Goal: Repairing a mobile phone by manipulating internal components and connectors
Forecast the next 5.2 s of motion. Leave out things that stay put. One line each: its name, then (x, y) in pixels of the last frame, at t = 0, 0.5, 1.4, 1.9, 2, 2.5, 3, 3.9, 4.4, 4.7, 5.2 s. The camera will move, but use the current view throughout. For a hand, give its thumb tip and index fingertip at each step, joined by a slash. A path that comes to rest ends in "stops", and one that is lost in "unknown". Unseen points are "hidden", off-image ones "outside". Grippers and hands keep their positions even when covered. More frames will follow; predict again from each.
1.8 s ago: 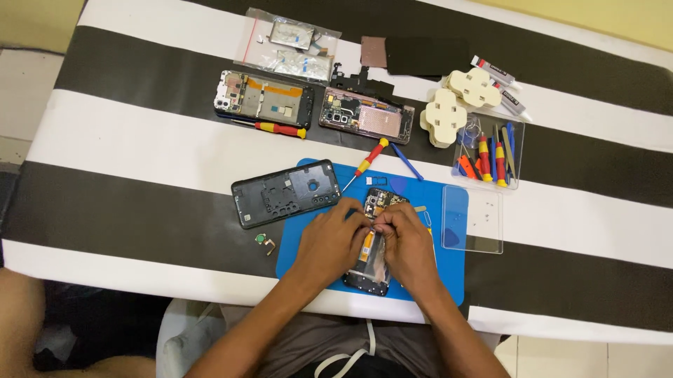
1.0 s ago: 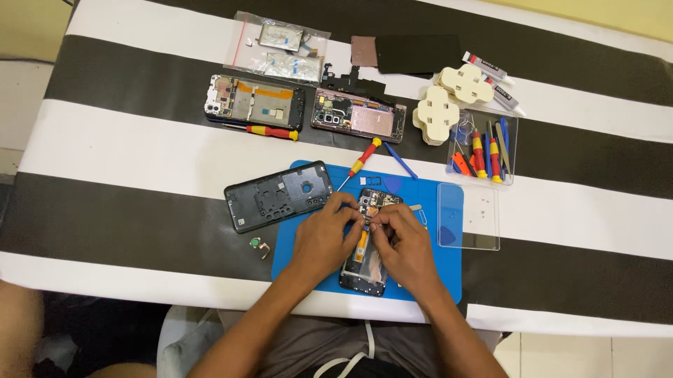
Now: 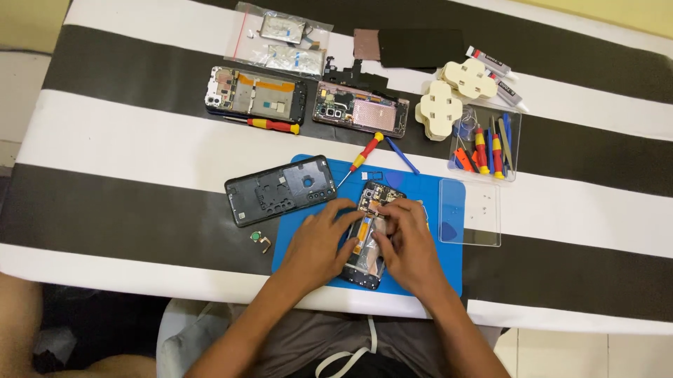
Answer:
opened black smartphone with orange flex cable: (372, 236) (371, 236) (373, 237) (375, 236) (375, 235) (374, 236) (374, 234) (377, 234) (380, 238) (380, 240) (386, 235)
left hand: (354, 241)/(362, 215) (349, 246)/(362, 210) (353, 237)/(353, 209) (351, 235)/(353, 219) (351, 235)/(353, 221) (351, 230)/(353, 221) (354, 236)/(359, 223) (348, 249)/(354, 244) (351, 246)/(359, 239) (354, 248)/(361, 239) (400, 293)/(377, 225)
right hand: (379, 229)/(380, 211) (368, 248)/(370, 246) (376, 215)/(373, 219) (367, 223)/(368, 225) (369, 220)/(371, 226) (375, 221)/(375, 232) (375, 225)/(368, 218) (395, 239)/(384, 242) (394, 248)/(379, 246) (390, 242)/(385, 241) (409, 266)/(420, 240)

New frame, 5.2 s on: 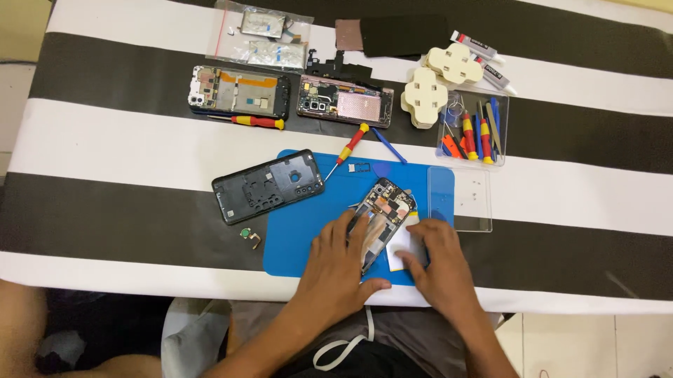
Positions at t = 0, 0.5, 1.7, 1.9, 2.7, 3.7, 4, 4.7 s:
opened black smartphone with orange flex cable: (374, 226) (376, 226) (335, 227) (334, 230) (332, 223) stops
left hand: (391, 283)/(364, 216) (375, 267)/(358, 208) (347, 270)/(345, 200) (328, 253)/(343, 196) (325, 223)/(325, 180) (327, 217)/(327, 180) (328, 216)/(326, 179) (327, 210)/(324, 177)
right hand: (400, 255)/(409, 229) (394, 259)/(411, 227) (341, 297)/(358, 227) (335, 296)/(357, 231) (430, 223)/(430, 210) (481, 89)/(490, 86) (507, 82)/(504, 79) (547, 326)/(547, 325)

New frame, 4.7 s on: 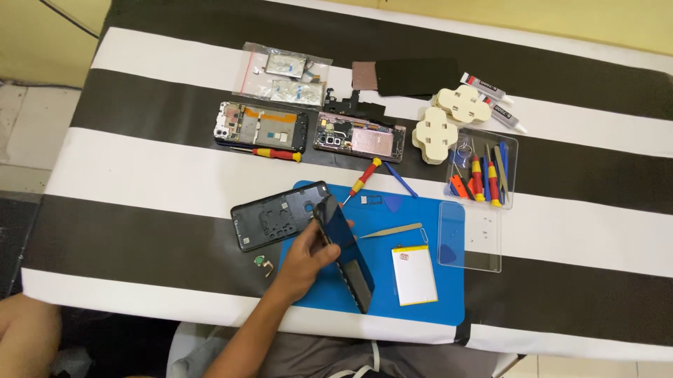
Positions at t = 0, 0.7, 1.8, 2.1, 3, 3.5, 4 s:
opened black smartphone with orange flex cable: (344, 253) (328, 249) (329, 244) (328, 238) (313, 237) (308, 230) (308, 233)
black SIM card tray: (372, 200) (372, 200) (372, 200) (372, 200) (390, 204) hidden hidden
left hand: (340, 244)/(338, 209) (321, 225)/(346, 216) (321, 222)/(345, 212) (306, 211)/(345, 205) (300, 205)/(349, 208) (288, 200)/(336, 196) (293, 198)/(334, 196)
right hand: (563, 372)/(564, 371) (416, 204)/(411, 198) (394, 211)/(392, 203) (393, 212)/(390, 197) (391, 209)/(390, 208) (386, 215)/(377, 216) (394, 212)/(386, 208)

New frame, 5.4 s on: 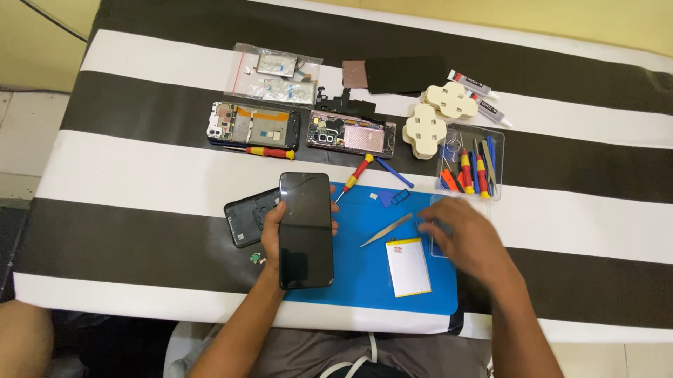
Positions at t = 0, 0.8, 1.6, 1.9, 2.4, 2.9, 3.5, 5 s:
opened black smartphone with orange flex cable: (306, 231) (306, 233) (308, 240) (311, 230) (328, 234) (324, 217) (329, 205) (328, 208)
blue triangular opening pick: (386, 197) (386, 197) (386, 197) (386, 197) (386, 197) hidden hidden (458, 248)
left hand: (284, 197)/(330, 190) (285, 206)/(331, 191) (293, 206)/(336, 205) (291, 205)/(326, 184) (328, 249)/(298, 171) (326, 215)/(325, 178) (326, 203)/(332, 173) (330, 213)/(336, 179)
right hand: (425, 229)/(418, 218) (406, 281)/(406, 245) (382, 240)/(374, 227) (367, 267)/(363, 240) (320, 303)/(345, 233) (384, 209)/(382, 191) (388, 203)/(390, 195) (460, 248)/(453, 241)

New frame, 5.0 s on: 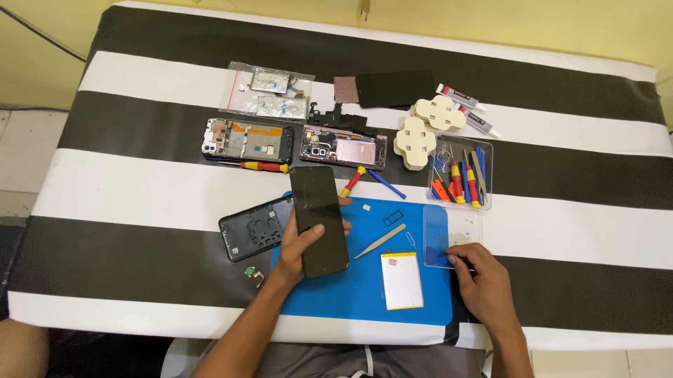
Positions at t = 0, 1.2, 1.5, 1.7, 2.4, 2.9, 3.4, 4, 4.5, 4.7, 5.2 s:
opened black smartphone with orange flex cable: (320, 222) (309, 220) (315, 226) (315, 230) (309, 245) (321, 238) (308, 238) (310, 235) (311, 238) (313, 242) (317, 243)
left hand: (322, 227)/(327, 193) (306, 222)/(316, 199) (316, 236)/(338, 197) (328, 250)/(334, 190) (319, 237)/(281, 185) (322, 234)/(302, 180) (294, 225)/(342, 204) (296, 213)/(337, 201) (301, 226)/(321, 183) (308, 230)/(314, 178) (303, 247)/(312, 185)
right hand: (452, 259)/(445, 252) (376, 209)/(372, 208) (361, 263)/(351, 252) (366, 276)/(357, 271) (341, 304)/(342, 281) (369, 217)/(362, 210) (369, 216)/(366, 215) (377, 248)/(372, 249) (356, 252)/(343, 256) (334, 256)/(335, 260) (326, 263)/(341, 273)

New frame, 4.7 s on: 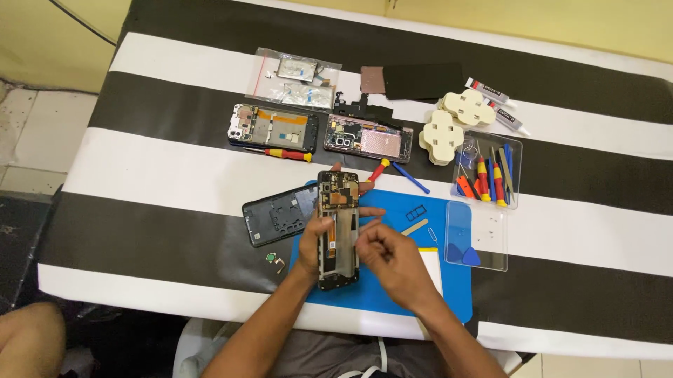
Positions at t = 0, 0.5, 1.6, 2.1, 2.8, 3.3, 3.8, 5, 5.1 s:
left hand: (335, 217)/(341, 166) (329, 234)/(339, 173) (344, 227)/(369, 176) (335, 244)/(360, 182) (338, 234)/(367, 184) (329, 216)/(354, 182) (326, 207)/(352, 177) stops
right hand: (359, 245)/(358, 249) (350, 252)/(364, 263) (359, 221)/(350, 219) (361, 231)/(355, 234) (368, 227)/(362, 225) (342, 245)/(353, 220) (356, 245)/(349, 246) (347, 268)/(351, 245) (350, 264)/(349, 247)

